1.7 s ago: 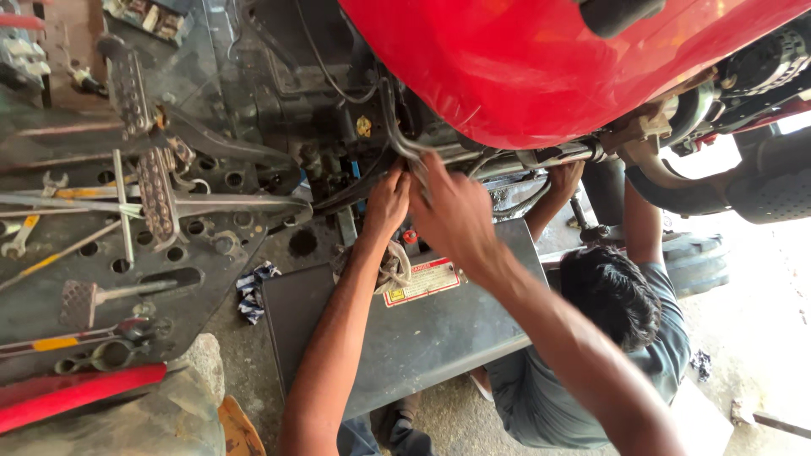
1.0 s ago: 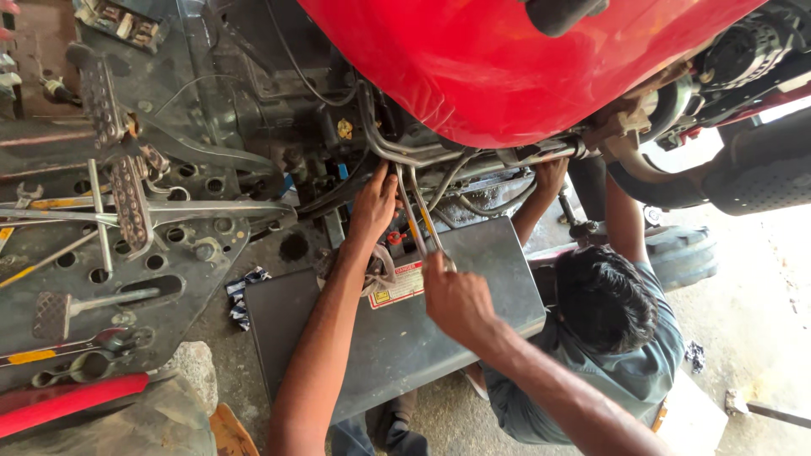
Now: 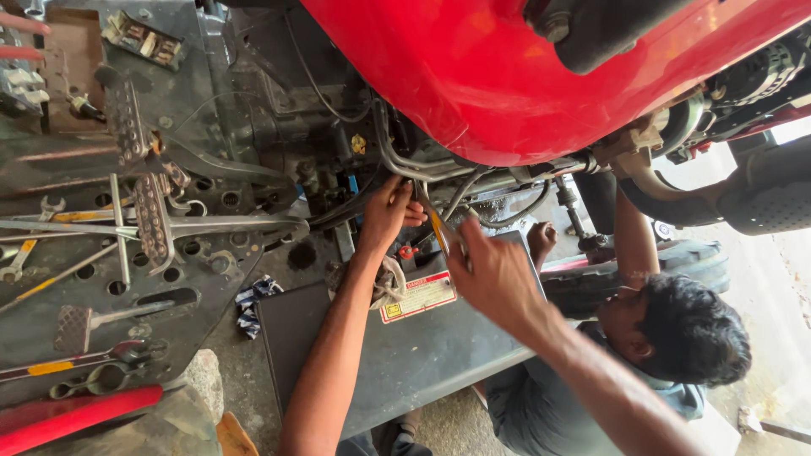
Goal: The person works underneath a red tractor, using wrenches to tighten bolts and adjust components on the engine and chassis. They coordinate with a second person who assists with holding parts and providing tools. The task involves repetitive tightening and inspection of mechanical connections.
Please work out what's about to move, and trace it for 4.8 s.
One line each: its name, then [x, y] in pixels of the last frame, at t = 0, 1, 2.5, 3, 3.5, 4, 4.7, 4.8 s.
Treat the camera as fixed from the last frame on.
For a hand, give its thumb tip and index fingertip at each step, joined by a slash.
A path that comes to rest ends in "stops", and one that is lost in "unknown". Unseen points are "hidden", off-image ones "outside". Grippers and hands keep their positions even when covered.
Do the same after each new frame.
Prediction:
large open-end wrench with yellow band: [437, 225] [427, 240] [420, 240] [436, 239] hidden hidden hidden [429, 213]
left hand: [408, 186]/[412, 173] [411, 195]/[403, 171] [409, 199]/[398, 176] [420, 201]/[399, 173] [408, 194]/[409, 181] [401, 195]/[406, 180] [406, 201]/[406, 184] [408, 198]/[405, 177]
right hand: [456, 248]/[464, 238] [451, 297]/[450, 260] [435, 298]/[433, 255] [449, 289]/[453, 256] [412, 189]/[412, 179] [425, 210]/[427, 196] [433, 219]/[430, 199] [445, 252]/[441, 227]

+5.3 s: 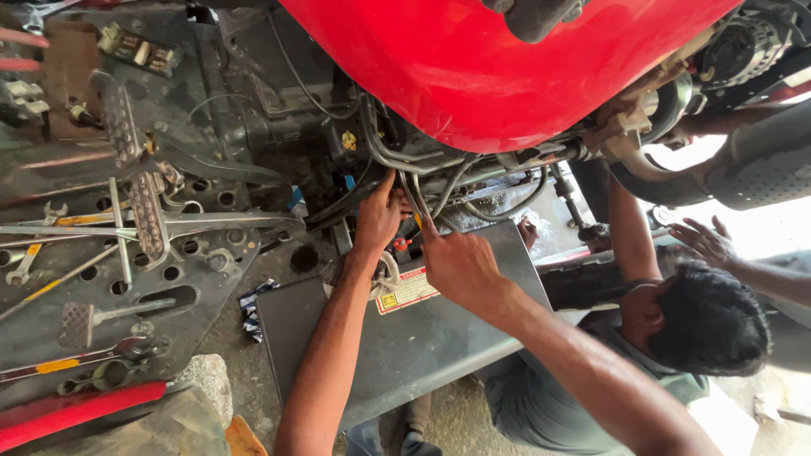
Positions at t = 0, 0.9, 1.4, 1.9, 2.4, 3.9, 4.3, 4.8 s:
left hand: [398, 193]/[394, 164] [400, 189]/[399, 174] [401, 189]/[396, 166] [405, 192]/[393, 166] [397, 188]/[390, 165] [401, 184]/[389, 172] [393, 182]/[387, 178] [402, 184]/[383, 178]
right hand: [431, 250]/[431, 221] [413, 188]/[419, 191] [425, 188]/[429, 191] [421, 281]/[430, 248] [439, 230]/[446, 224] [442, 229]/[443, 220] [439, 224]/[427, 187] [420, 243]/[421, 206]

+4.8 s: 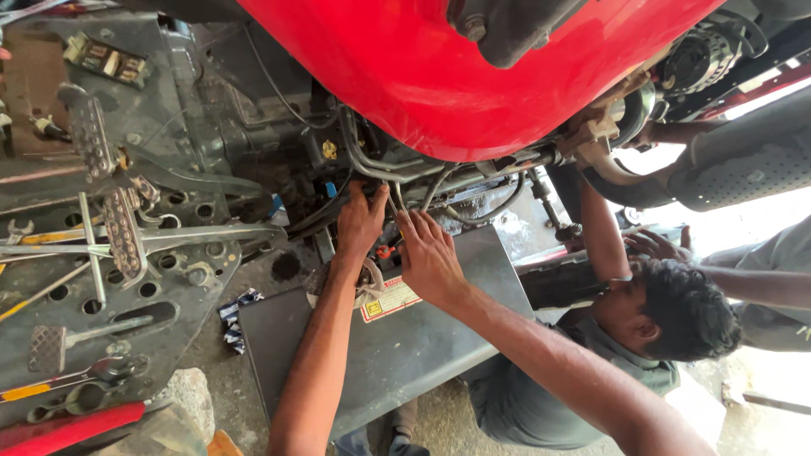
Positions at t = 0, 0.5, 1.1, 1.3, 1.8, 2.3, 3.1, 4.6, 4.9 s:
large open-end wrench with yellow band: [395, 209] [394, 219] [396, 232] [398, 234] [385, 229] [398, 236] [412, 214] [399, 193] [399, 193]
long ring spanner with yellow band: [51, 250] [51, 250] [51, 250] [51, 250] [51, 250] [51, 250] [51, 250] [2, 282] [2, 276]
dirty grey rag: [369, 282] [369, 282] [369, 282] [369, 282] [369, 282] [369, 282] [369, 282] [326, 339] [316, 328]
left hand: [385, 190]/[366, 184] [391, 194]/[365, 183] [379, 183]/[370, 177] [374, 179]/[369, 176] [375, 191]/[372, 181] [375, 191]/[369, 182] [373, 183]/[367, 173] [295, 331]/[302, 320] [295, 331]/[300, 320]
right hand: [404, 249]/[403, 211] [395, 257]/[396, 225] [412, 278]/[406, 255] [415, 282]/[408, 268] [405, 277]/[398, 240] [421, 269]/[412, 231] [429, 243]/[425, 217] [57, 264]/[56, 254] [65, 265]/[63, 250]

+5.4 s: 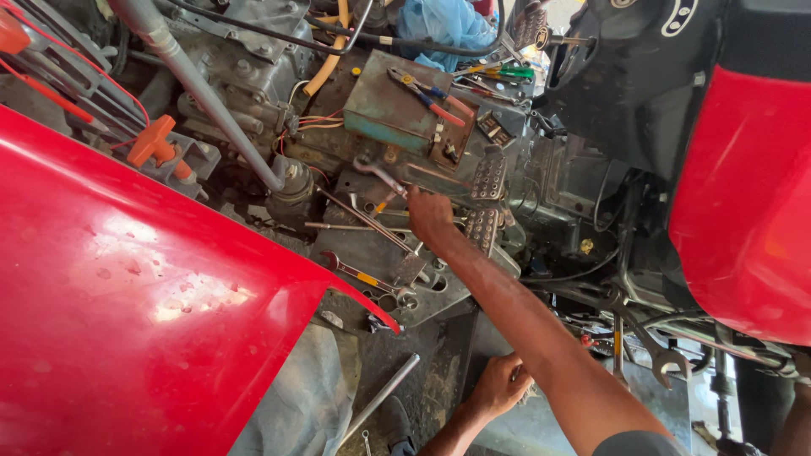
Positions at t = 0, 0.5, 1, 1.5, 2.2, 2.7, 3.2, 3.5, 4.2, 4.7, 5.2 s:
large open-end wrench with yellow band: [644, 337] [644, 337] [644, 337] [644, 337] [634, 377] [634, 371] [633, 370] outside outside outside outside
long ring spanner with yellow band: [408, 194] [428, 151] [584, 304] outside outside outside outside outside outside outside outside
dirty grey rag: [523, 384] [524, 385] hidden hidden [589, 403] stops
left hand: [532, 369]/[533, 363] [527, 371]/[538, 363] [534, 382]/[545, 375] [620, 384]/[609, 370] [656, 367]/[648, 378] [654, 365]/[647, 377] [650, 365]/[649, 381] [620, 351]/[609, 353] [607, 366]/[598, 358] [607, 366]/[592, 362] [608, 366]/[593, 365]
right hand: [417, 211]/[418, 195] [424, 173]/[428, 168] [624, 266]/[595, 252] outside outside outside outside outside outside outside outside

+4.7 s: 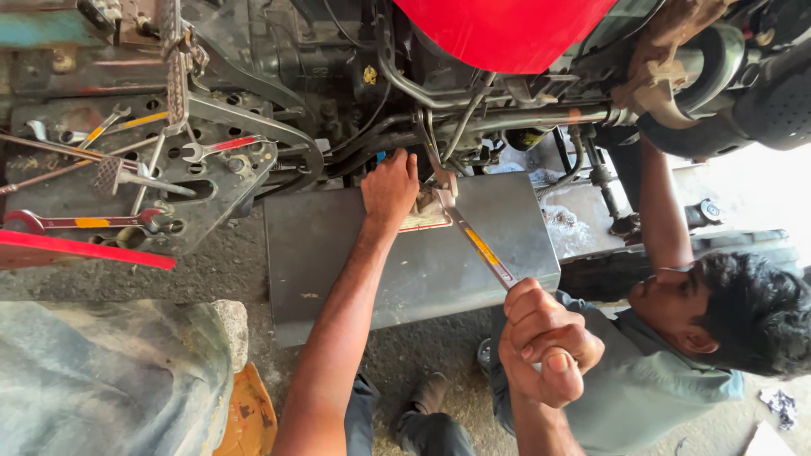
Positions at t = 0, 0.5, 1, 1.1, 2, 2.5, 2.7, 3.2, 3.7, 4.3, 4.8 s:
large open-end wrench with yellow band: [433, 157] [435, 181] [442, 190] [445, 191] [428, 207] [434, 208] [436, 202] [466, 204] [420, 111] [393, 230] [379, 223]
open-end wrench with yellow band: [435, 147] [435, 147] [435, 147] [435, 147] [435, 147] [435, 147] [435, 147] [435, 147] [435, 147] [435, 118] [423, 135]
long ring spanner with yellow band: [492, 260] [487, 275] [491, 280] [489, 284] [477, 294] [479, 297] [479, 299] [498, 318] [561, 305] [504, 210] [450, 214]
dirty grey rag: [426, 206] [426, 206] [426, 206] [426, 206] [426, 206] [426, 206] [426, 206] [426, 206] [426, 206] [419, 271] [409, 272]
left hand: [414, 155]/[403, 163] [412, 155]/[403, 165] [414, 155]/[406, 165] [415, 153]/[406, 164] [416, 154]/[409, 163] [417, 145]/[410, 158] [419, 140]/[411, 151] [422, 161]/[409, 160] [430, 143]/[410, 135] [405, 232]/[406, 224] [392, 234]/[392, 224]
right hand: [554, 364]/[536, 354] [543, 385]/[527, 370] [544, 388]/[528, 374] [544, 397]/[527, 382] [523, 401]/[509, 388] [524, 413]/[510, 397] [520, 417]/[507, 399] [522, 427]/[519, 385] [573, 289]/[586, 315] [431, 167]/[442, 166] [411, 187]/[423, 196]

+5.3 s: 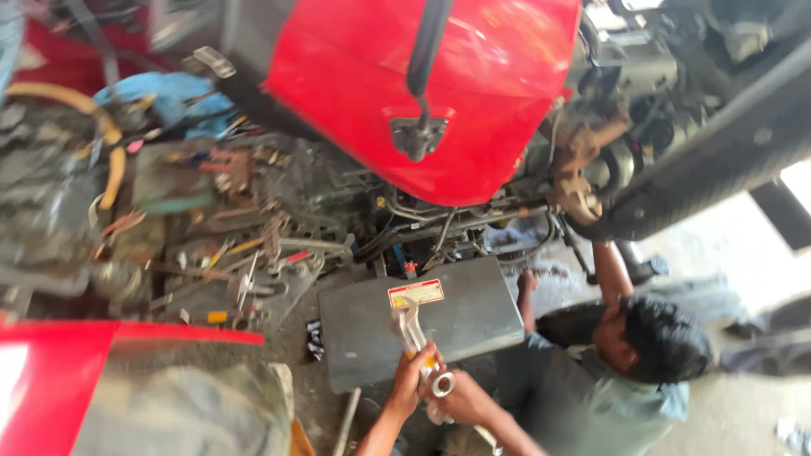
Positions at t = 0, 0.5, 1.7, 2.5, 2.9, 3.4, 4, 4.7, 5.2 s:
large open-end wrench with yellow band: [413, 339] outside [174, 280] [185, 279] [196, 300] [196, 300] hidden hidden hidden
open-end wrench with yellow band: [419, 337] [392, 445] [184, 277] [193, 276] [207, 287] [207, 287] hidden hidden hidden
long ring spanner with yellow band: [466, 415] [515, 396] [186, 276] [192, 269] [203, 257] [246, 258] stops
dirty grey rag: [435, 403] outside [248, 401] [231, 392] [248, 402] [319, 331] [366, 292] [408, 257] [412, 249]
left hand: [425, 346]/[432, 351] [389, 439]/[396, 446] [204, 378]/[212, 371] [203, 369]/[208, 351] [199, 373]/[210, 368] [307, 315]/[300, 301] [406, 241]/[414, 229] [401, 245]/[399, 225] [414, 244]/[405, 230]
right hand: [428, 390]/[432, 389] [487, 389]/[484, 392] [192, 287]/[201, 276] [202, 286]/[208, 269] [219, 266]/[210, 255] [312, 264]/[310, 265] [404, 277]/[399, 273] stops

